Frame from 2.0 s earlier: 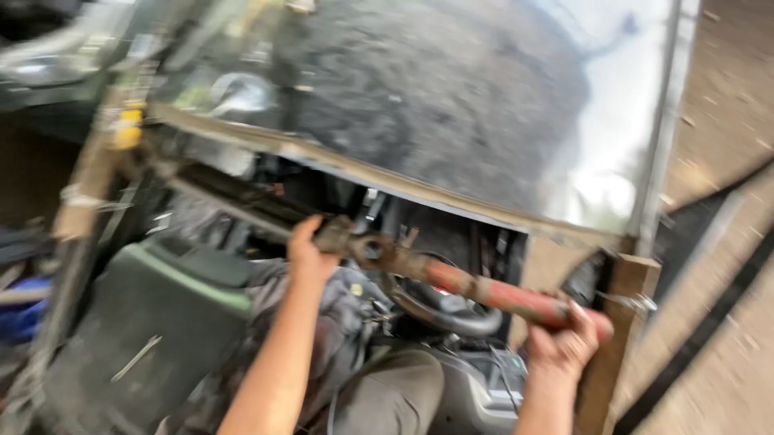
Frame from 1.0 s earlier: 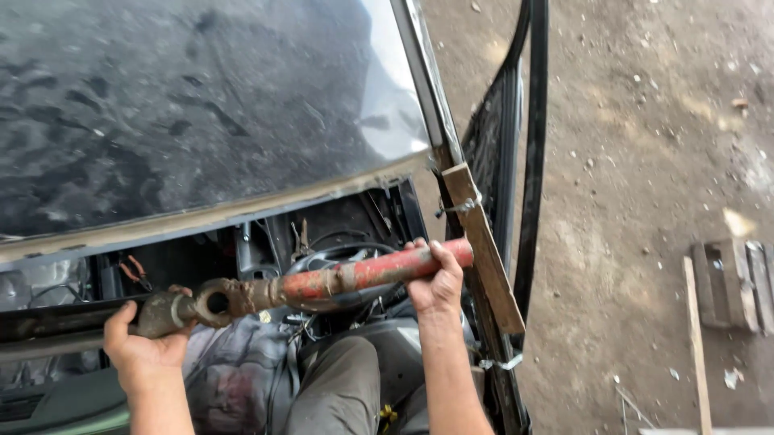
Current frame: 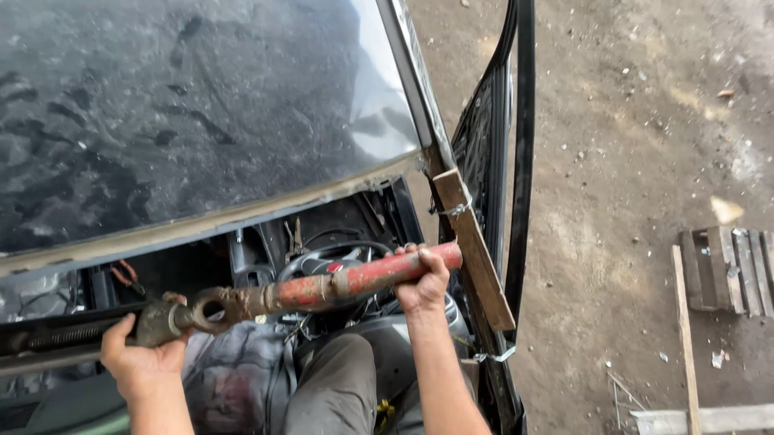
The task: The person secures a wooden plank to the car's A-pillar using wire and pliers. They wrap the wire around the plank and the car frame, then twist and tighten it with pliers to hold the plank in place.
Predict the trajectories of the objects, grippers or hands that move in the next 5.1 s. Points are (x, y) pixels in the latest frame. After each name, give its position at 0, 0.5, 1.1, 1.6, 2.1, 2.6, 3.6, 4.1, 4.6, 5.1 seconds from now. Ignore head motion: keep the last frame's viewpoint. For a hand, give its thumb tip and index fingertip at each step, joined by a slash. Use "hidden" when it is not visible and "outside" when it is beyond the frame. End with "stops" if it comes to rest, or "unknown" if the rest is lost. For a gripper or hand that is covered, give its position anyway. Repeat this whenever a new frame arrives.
red-handled screw jack: (212, 311) (209, 306) (211, 310) (219, 334) (215, 319) (227, 320) (224, 318) (229, 327) (236, 330) (236, 330)
left hand: (126, 315)/(158, 295) (123, 319)/(155, 293) (123, 314)/(153, 292) (148, 331)/(174, 319) (164, 317)/(179, 309) (172, 316)/(190, 309) (176, 321)/(192, 310) (178, 325)/(194, 319) (311, 333)/(310, 339) (444, 202)/(436, 182)
right hand: (422, 254)/(422, 250) (422, 252)/(419, 244) (424, 260)/(420, 254) (412, 276)/(408, 277) (402, 274)/(394, 276) (400, 271)/(393, 272) (421, 278)/(418, 283) (417, 286)/(424, 299) (460, 266)/(446, 269) (469, 267)/(495, 243)

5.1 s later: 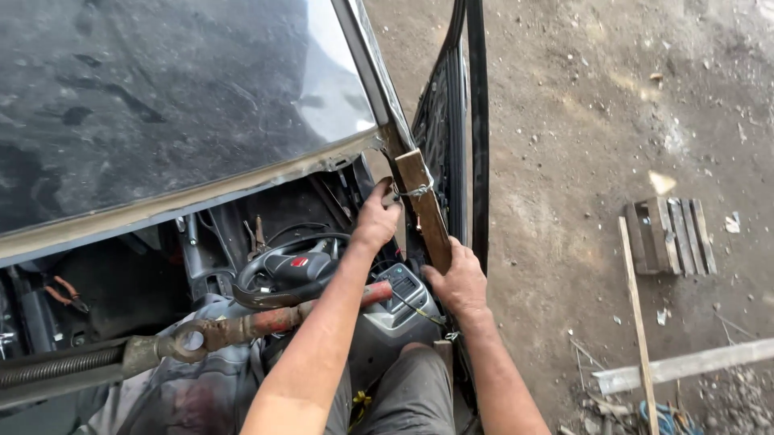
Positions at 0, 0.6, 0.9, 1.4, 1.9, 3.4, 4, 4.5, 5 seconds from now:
yellow-handled pliers: (360, 402) (360, 402) (360, 402) (360, 402) hidden (410, 291) (459, 270) (454, 235) (456, 224)
silver tie wire: (416, 191) (426, 186) (428, 188) (427, 189) (421, 210) (426, 204) stops
left hand: (398, 199)/(389, 179) (430, 194)/(414, 191) (423, 192)/(410, 201) (424, 185)/(411, 198) (409, 200)/(406, 224) (392, 275)/(396, 268) (427, 230)/(424, 221) (426, 225)/(416, 204) (420, 223)/(415, 210)
right hand: (428, 263)/(451, 237) (416, 238)/(441, 214) (410, 235)/(433, 213) (382, 363)/(397, 364) (354, 409)/(358, 411) (419, 323)/(425, 278) (447, 291)/(445, 289) (460, 256)/(459, 255) (463, 244)/(464, 241)

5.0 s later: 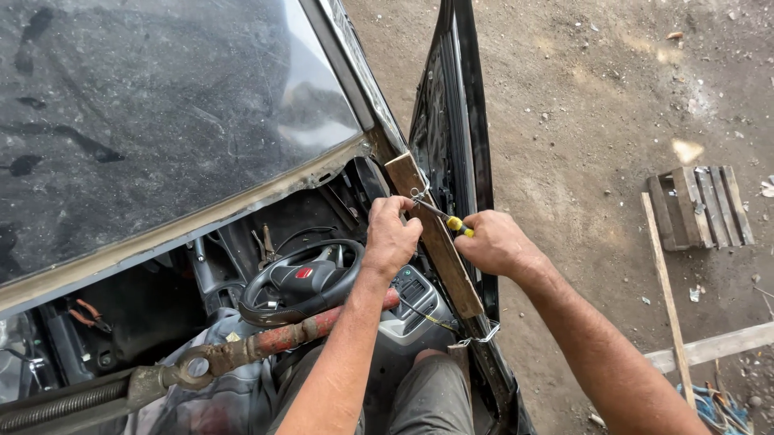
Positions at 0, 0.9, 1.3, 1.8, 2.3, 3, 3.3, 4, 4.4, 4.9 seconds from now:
yellow-handled pliers: (451, 221) (456, 212) (442, 205) (452, 229) (439, 252) (443, 235) (452, 212) (452, 224) stops
left hand: (416, 220)/(410, 205) (426, 184)/(416, 188) (416, 199)/(405, 211) (414, 205)/(407, 220) (412, 205)/(406, 218) (412, 206)/(411, 217) (417, 208)/(412, 221) (420, 208)/(398, 193) (429, 207)/(396, 194) (414, 183)/(415, 171)
right hand: (462, 240)/(465, 236) (461, 230)/(474, 215) (464, 203)/(475, 197) (462, 265)/(470, 240) (449, 244)/(421, 246) (444, 254)/(447, 263) (469, 221)/(475, 218) (460, 243)/(467, 230) (457, 235)/(469, 219) (445, 246)/(463, 226)

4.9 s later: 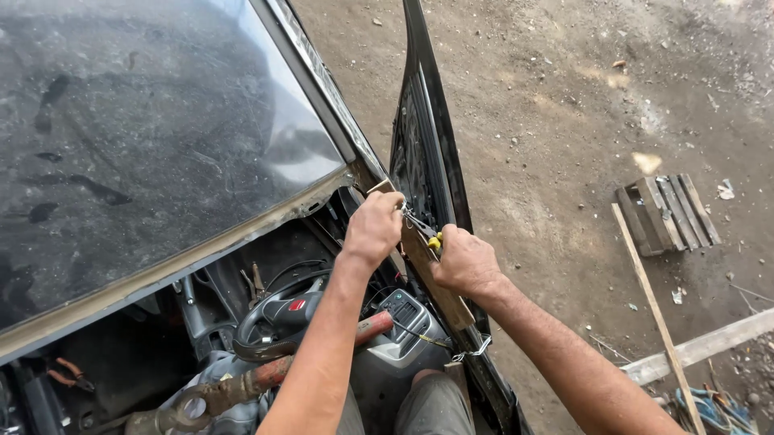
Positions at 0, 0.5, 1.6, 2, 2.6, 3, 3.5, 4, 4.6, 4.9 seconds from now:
yellow-handled pliers: (432, 240) (429, 261) (407, 276) (412, 270) (426, 265) (436, 266) (424, 254) (418, 253) (412, 260) (410, 272)
silver tie wire: (405, 214) hidden (411, 229) (414, 218) (409, 218) (412, 216) (409, 211) (399, 212) (395, 224) (401, 228)
left hand: (397, 207)/(397, 196) (419, 209)/(404, 209) (419, 201)/(414, 210) (420, 197)/(411, 217) (410, 239)/(407, 245) (423, 249)/(420, 255) (415, 236)/(415, 246) (400, 242)/(401, 251) (391, 225)/(395, 241) (394, 224)/(392, 239)
right hand: (432, 264)/(447, 242) (426, 276)/(426, 260) (412, 305)/(398, 283) (417, 294)/(406, 279) (448, 279)/(430, 274) (457, 276)/(438, 274) (445, 259)/(429, 261) (412, 267)/(408, 259) (415, 277)/(420, 267) (407, 283)/(399, 276)

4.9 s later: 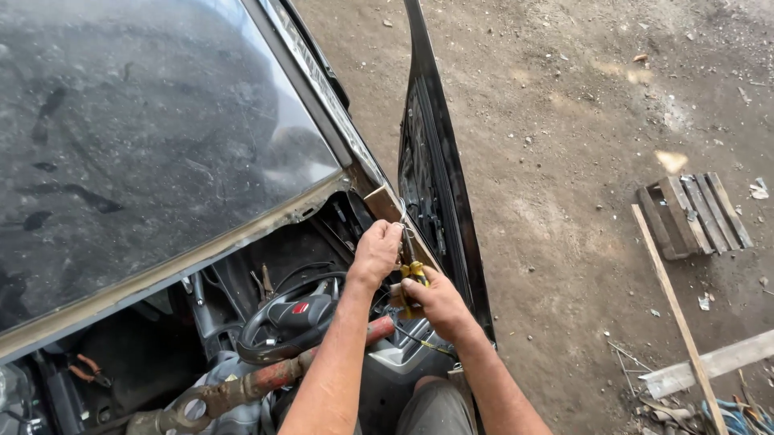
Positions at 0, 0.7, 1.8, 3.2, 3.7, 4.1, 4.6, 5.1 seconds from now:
yellow-handled pliers: (411, 271) (406, 274) (419, 257) (424, 270) (419, 260) (398, 256) (404, 272) (400, 275)
left hand: (397, 221)/(395, 237) (400, 224)/(398, 242) (398, 232)/(402, 243) (391, 230)/(395, 234) (402, 241)/(401, 247) (405, 246)/(408, 249) (390, 230)/(394, 238) (391, 226)/(393, 233)
right hand: (407, 281)/(400, 274) (406, 281)/(394, 287) (410, 273)/(424, 277) (422, 295)/(416, 297) (416, 283)/(412, 291) (395, 275)/(404, 288) (394, 287)/(406, 290) (390, 297)/(384, 295)

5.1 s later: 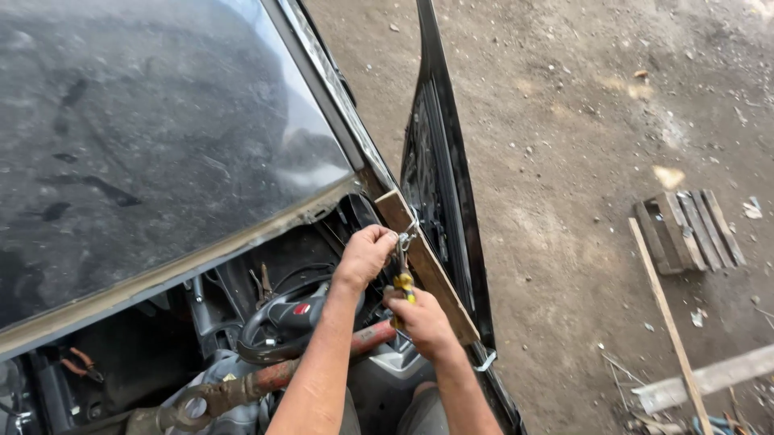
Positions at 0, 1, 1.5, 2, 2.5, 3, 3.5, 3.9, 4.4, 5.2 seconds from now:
yellow-handled pliers: (403, 279) (423, 280) (426, 275) (423, 274) (428, 271) (433, 271) (429, 272) (426, 275) (428, 286) (419, 274)
right hand: (392, 301)/(385, 299) (422, 299)/(415, 301) (425, 295)/(419, 298) (419, 291)/(415, 296) (427, 292)/(425, 299) (429, 291)/(427, 295) (429, 293)/(428, 302) (423, 293)/(423, 299) (439, 282)/(443, 306) (423, 295)/(411, 300)

